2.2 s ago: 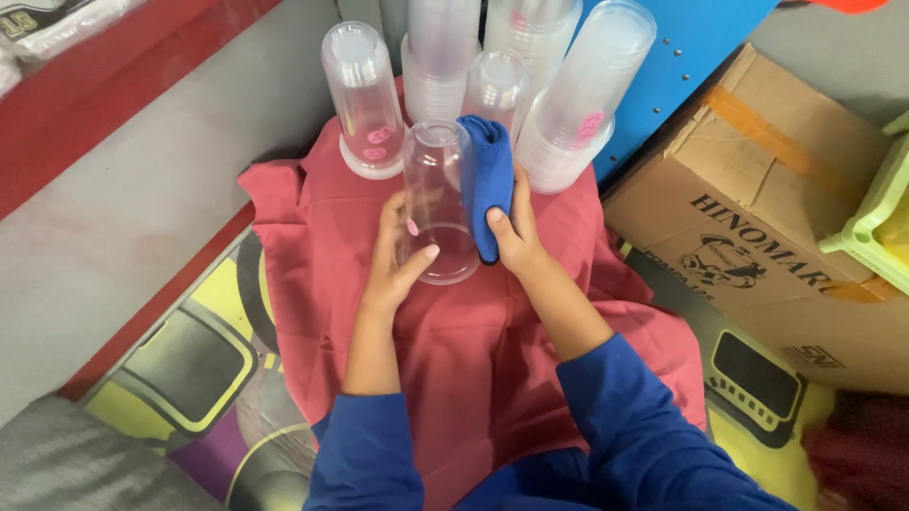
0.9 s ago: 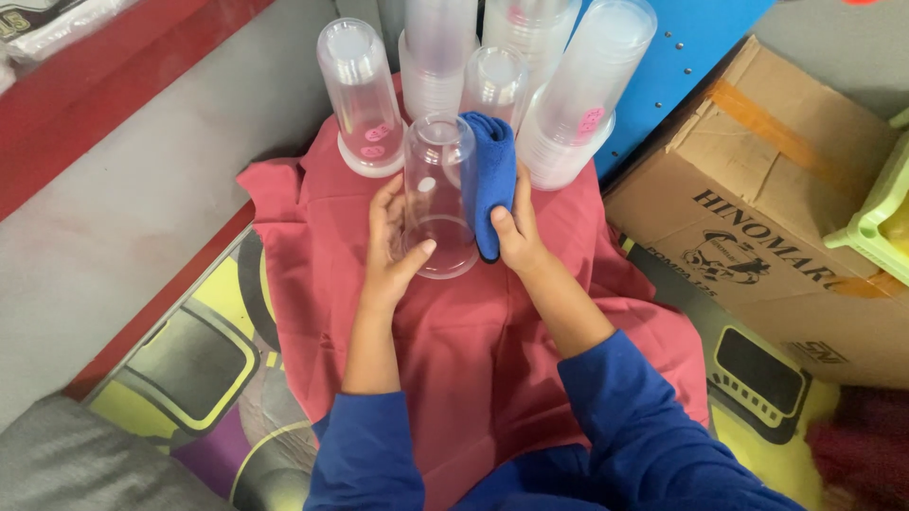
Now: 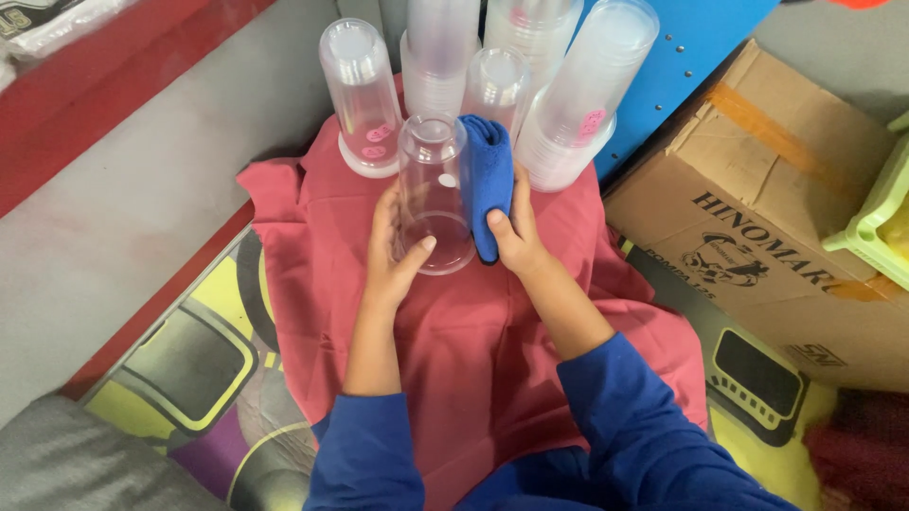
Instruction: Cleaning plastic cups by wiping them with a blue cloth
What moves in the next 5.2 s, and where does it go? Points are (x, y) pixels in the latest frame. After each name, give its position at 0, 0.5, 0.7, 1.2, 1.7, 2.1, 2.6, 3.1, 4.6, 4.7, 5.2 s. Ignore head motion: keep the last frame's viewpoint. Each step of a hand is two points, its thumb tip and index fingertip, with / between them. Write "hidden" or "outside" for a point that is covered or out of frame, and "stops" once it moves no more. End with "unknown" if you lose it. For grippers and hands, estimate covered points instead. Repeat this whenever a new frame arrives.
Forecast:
left hand: (436, 239)/(401, 177) (451, 246)/(407, 181) (441, 240)/(404, 180) (454, 249)/(412, 183) (458, 246)/(405, 176) (458, 267)/(412, 179) (436, 238)/(394, 177) (435, 239)/(378, 180) (454, 253)/(406, 178) (446, 250)/(401, 178) (458, 260)/(406, 179)

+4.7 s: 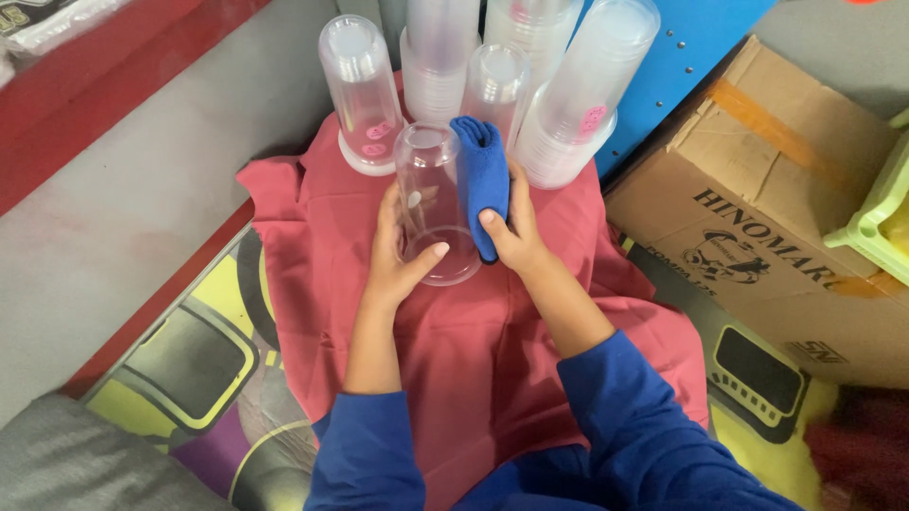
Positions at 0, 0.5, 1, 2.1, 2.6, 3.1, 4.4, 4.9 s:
clear plastic cup with pink sticker: (435, 204) (431, 206) (433, 206) (440, 203) (437, 225) (436, 221) (439, 199) (412, 201)
folded blue cloth: (481, 185) (477, 187) (479, 185) (492, 187) (448, 181) (425, 163) (528, 213) (567, 233)
left hand: (447, 247)/(401, 175) (458, 257)/(406, 177) (445, 245)/(401, 172) (457, 245)/(412, 173) (460, 249)/(416, 174) (458, 248)/(422, 179) (453, 245)/(405, 177) (413, 243)/(394, 170)
right hand: (482, 208)/(498, 150) (477, 211)/(493, 152) (478, 209)/(492, 151) (490, 218)/(516, 155) (450, 220)/(443, 156) (414, 191)/(410, 144) (523, 228)/(523, 189) (463, 236)/(463, 180)

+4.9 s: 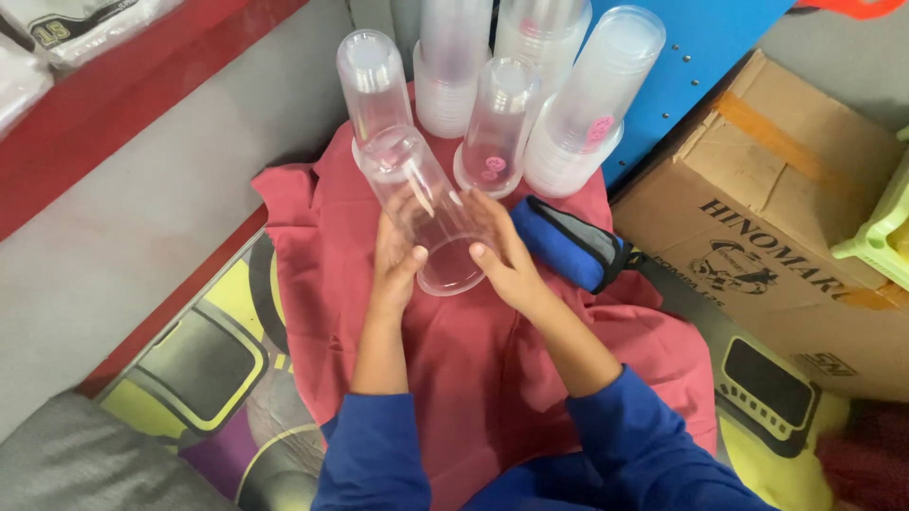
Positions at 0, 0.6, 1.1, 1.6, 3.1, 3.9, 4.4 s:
clear plastic cup with pink sticker: (423, 210) (450, 195) (448, 195) (454, 190) (452, 193) (429, 141) (454, 43)
left hand: (424, 251)/(407, 180) (419, 222)/(406, 185) (412, 216)/(417, 194) (456, 251)/(419, 187) (466, 258)/(425, 185) (462, 214)/(399, 141) (499, 127)/(421, 27)
right hand: (472, 245)/(473, 191) (489, 246)/(487, 200) (477, 255)/(493, 192) (471, 254)/(486, 185) (471, 254)/(491, 193) (460, 258)/(472, 200) (432, 293)/(425, 262)

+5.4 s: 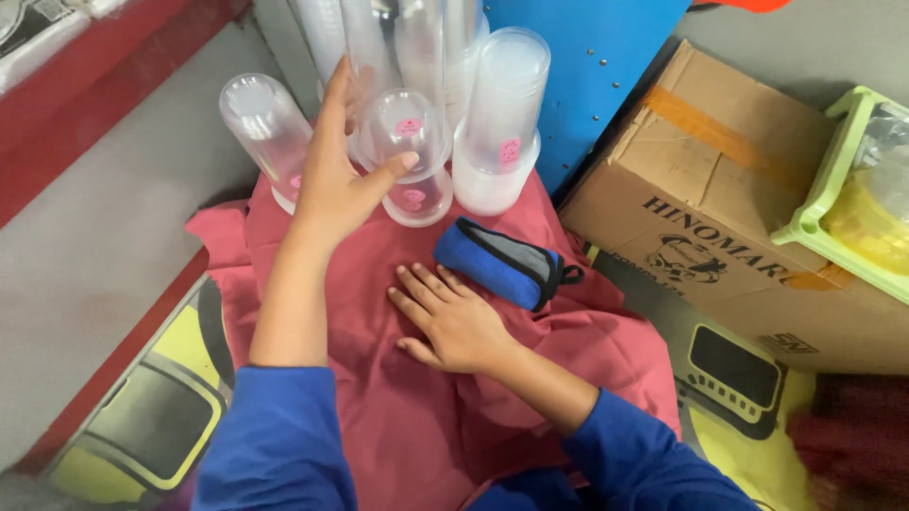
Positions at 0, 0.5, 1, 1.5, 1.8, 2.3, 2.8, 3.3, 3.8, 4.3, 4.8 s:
clear plastic cup with pink sticker: (398, 78) (396, 138) (403, 157) (405, 155) (394, 165) stops
clear plastic cup with pink sticker: (273, 136) (273, 136) (273, 136) (273, 136) (273, 136) (261, 145) (268, 171) (279, 168) (282, 149) (265, 159) (280, 183)
short stack of clear plastic cups: (281, 152) (281, 152) (281, 152) (281, 152) (281, 152) (271, 160) (275, 185) (283, 186) (278, 196) (277, 194) (288, 200)
left hand: (411, 158)/(342, 61) (409, 197)/(358, 119) (415, 212)/(373, 140) (417, 211)/(371, 140) (394, 229)/(337, 170) (329, 213)/(231, 156) (323, 243)/(234, 181) (337, 240)/(242, 190) (337, 245)/(212, 194) (336, 253)/(229, 194) (331, 251)/(245, 199)
right hand: (397, 344)/(391, 290) (398, 343)/(389, 292) (397, 342)/(389, 292) (396, 342)/(389, 291) (396, 344)/(389, 292) (386, 345)/(375, 294) (361, 311)/(360, 269) (272, 219)/(307, 140) (304, 188)/(312, 144) (277, 215)/(295, 145) (273, 219)/(312, 131)

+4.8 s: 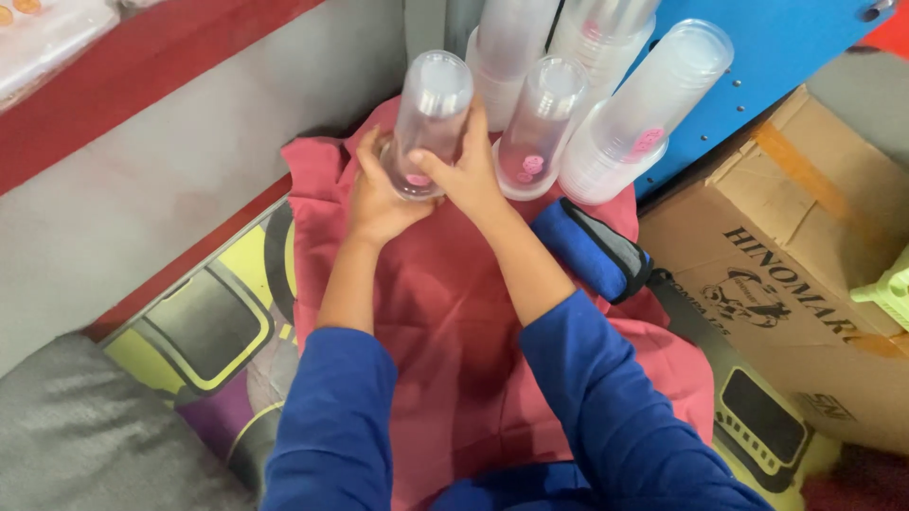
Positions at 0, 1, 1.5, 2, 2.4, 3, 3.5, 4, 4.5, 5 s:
folded blue cloth: (592, 250) (592, 250) (592, 250) (592, 250) (592, 250) (576, 234) (558, 229) (508, 205) (506, 205) (513, 203)
clear plastic cup with pink sticker: (430, 118) (427, 133) (458, 107) (510, 64) (488, 185) (472, 184) (465, 190) (463, 203) (464, 203) (470, 207)
short stack of clear plastic cups: (425, 138) (426, 154) (418, 125) (429, 103) stops
left hand: (441, 197)/(377, 128) (443, 210)/(386, 141) (449, 193)/(396, 138) (451, 173)/(373, 117) (480, 257)/(434, 140) (472, 230)/(452, 159) (470, 230)/(451, 167) (474, 229)/(444, 164) (436, 204)/(439, 170) (446, 210)/(451, 176)
right hand: (413, 151)/(467, 79) (390, 116)/(425, 75) unknown

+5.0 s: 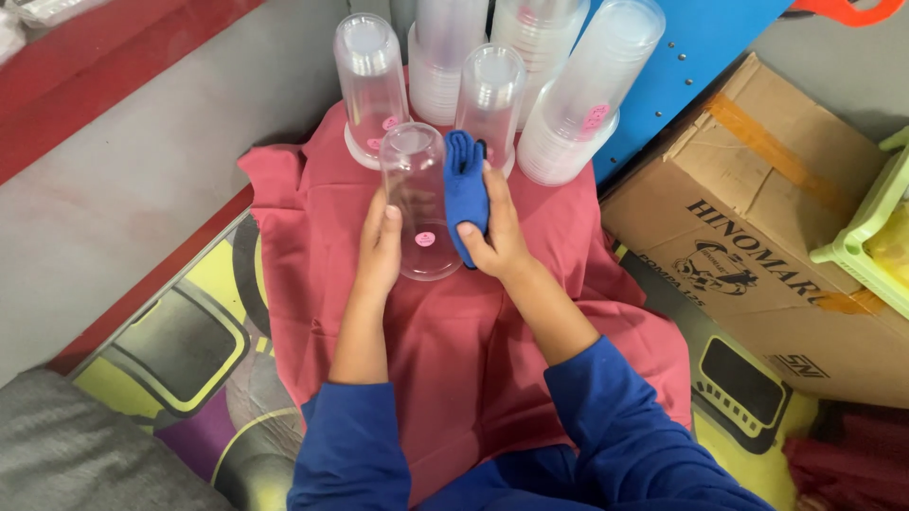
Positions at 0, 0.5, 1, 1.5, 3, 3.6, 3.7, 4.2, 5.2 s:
folded blue cloth: (466, 193) (472, 191) (460, 193) (466, 189) (460, 188) (460, 191) (463, 191) (452, 183) (452, 179)
left hand: (398, 206)/(402, 171) (426, 233)/(404, 183) (424, 224)/(402, 187) (402, 222)/(397, 183) (408, 222)/(404, 180) (433, 240)/(402, 175) (433, 238)/(399, 174) (396, 220)/(387, 168) (386, 213)/(393, 171)
right hand: (465, 224)/(487, 163) (474, 208)/(494, 149) (454, 228)/(477, 165) (468, 214)/(487, 156) (462, 214)/(477, 149) (478, 204)/(475, 148) (479, 213)/(482, 156) (460, 212)/(457, 161) (461, 214)/(469, 154)

